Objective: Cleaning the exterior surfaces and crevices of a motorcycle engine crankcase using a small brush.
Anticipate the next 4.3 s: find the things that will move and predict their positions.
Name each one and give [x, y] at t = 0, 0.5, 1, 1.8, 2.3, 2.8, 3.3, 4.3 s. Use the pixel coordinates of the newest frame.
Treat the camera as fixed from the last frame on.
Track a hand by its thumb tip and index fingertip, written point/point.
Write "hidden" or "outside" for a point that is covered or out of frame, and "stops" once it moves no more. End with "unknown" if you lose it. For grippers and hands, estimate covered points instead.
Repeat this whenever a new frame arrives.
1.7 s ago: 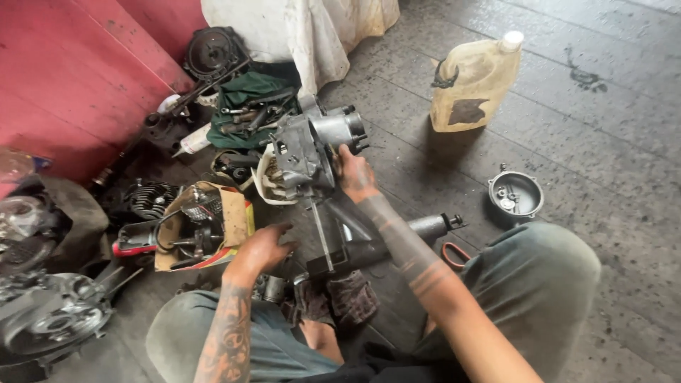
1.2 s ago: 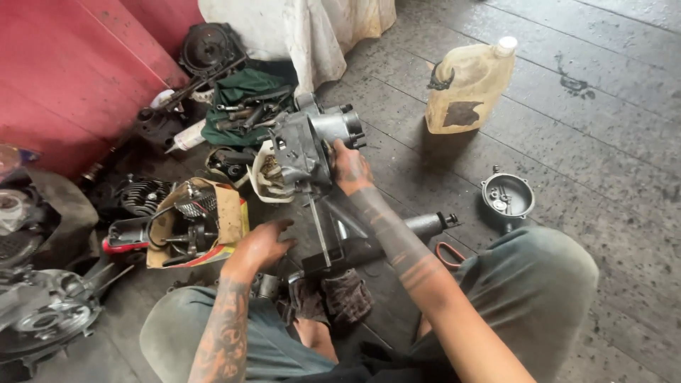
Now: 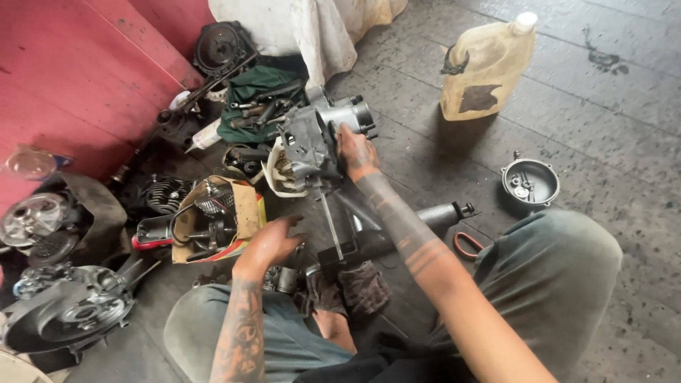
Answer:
small yellow-handled brush: hidden hidden hidden hidden [344, 155] [349, 175] [372, 200] [368, 178]
right hand: [337, 134]/[344, 139] [343, 150]/[347, 154] [334, 140]/[340, 146] [340, 139]/[344, 139] [349, 163]/[348, 154] [351, 182]/[352, 178] [352, 203]/[353, 204] [342, 193]/[351, 192]

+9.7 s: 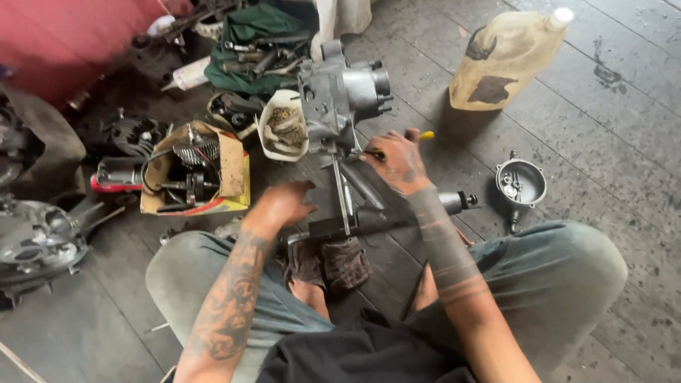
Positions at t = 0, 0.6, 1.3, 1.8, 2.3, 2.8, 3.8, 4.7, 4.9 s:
grey metal engine crankcase: [337, 134] [334, 135] [344, 132] [341, 133] [345, 132] [344, 136] [350, 141] [344, 137] [343, 136]
small yellow-handled brush: [390, 147] [386, 154] [389, 150] [394, 147] [420, 138] [414, 150] [460, 207] [463, 204] [451, 199]
left hand: [312, 209]/[311, 188] [320, 204]/[315, 186] [317, 204]/[315, 187] [320, 202]/[317, 184] [318, 205]/[317, 186] [317, 205]/[315, 186] [324, 206]/[320, 189] [352, 210]/[344, 200] [359, 205]/[345, 201]
right hand: [362, 159]/[371, 155] [353, 160]/[362, 160] [357, 162]/[367, 158] [366, 154]/[373, 152] [394, 143]/[402, 141] [387, 150]/[395, 152] [432, 211]/[443, 210] [438, 204]/[444, 202] [426, 197]/[428, 197]

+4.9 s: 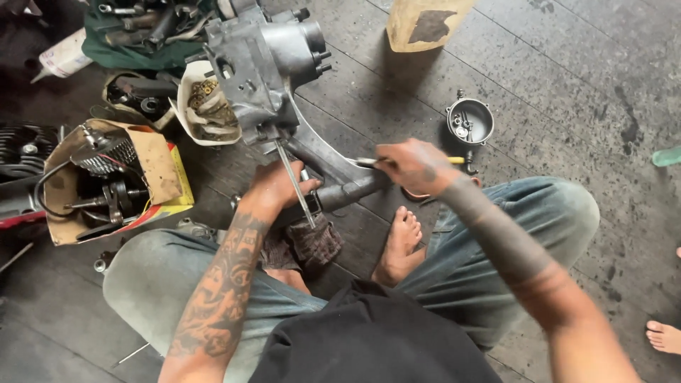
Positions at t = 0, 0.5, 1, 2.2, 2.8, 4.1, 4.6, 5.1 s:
small yellow-handled brush: [409, 162] [418, 157] [401, 164] [415, 152] [410, 155] [421, 203] [424, 198] [452, 195]
right hand: [383, 165]/[385, 163] [396, 164]/[399, 163] [378, 168]/[379, 165] [394, 160]/[397, 158] [383, 163]/[388, 160] [402, 188]/[408, 194] [406, 177]/[407, 184] [436, 176]/[435, 179]

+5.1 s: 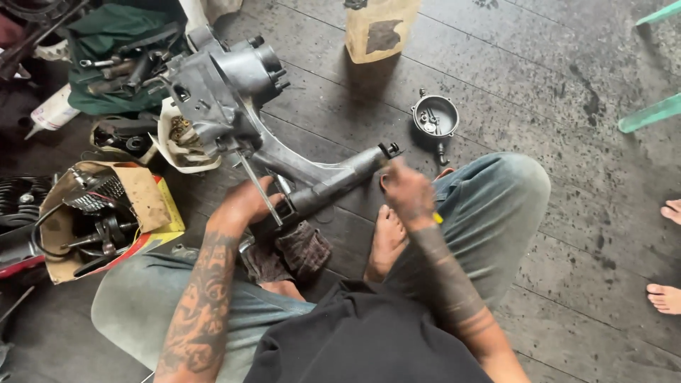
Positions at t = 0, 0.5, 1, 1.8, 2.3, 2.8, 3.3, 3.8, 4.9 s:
small yellow-handled brush: [410, 189] [384, 196] [395, 194] [393, 193] [386, 190] [392, 189] [397, 186] [389, 195] [391, 194]
right hand: [391, 173]/[392, 176] [371, 183]/[376, 191] [389, 178]/[392, 184] [385, 179]/[388, 188] [379, 183]/[383, 188] [384, 179]/[386, 187] [388, 176]/[391, 184] [377, 185]/[381, 189] [380, 183]/[381, 186]

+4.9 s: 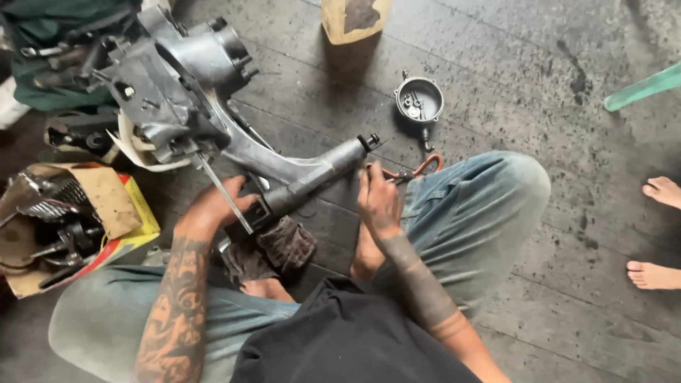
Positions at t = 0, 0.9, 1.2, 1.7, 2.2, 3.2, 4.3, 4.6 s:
small yellow-handled brush: [375, 185] [377, 184] [375, 181] [379, 170] [382, 178] [376, 163] [366, 186] [366, 187]
right hand: [362, 174]/[364, 176] [360, 174]/[364, 178] [365, 172]/[372, 160] [368, 161]/[371, 165] [369, 172]/[375, 175] [364, 156]/[370, 160] [357, 183]/[360, 181] [355, 181]/[359, 181]

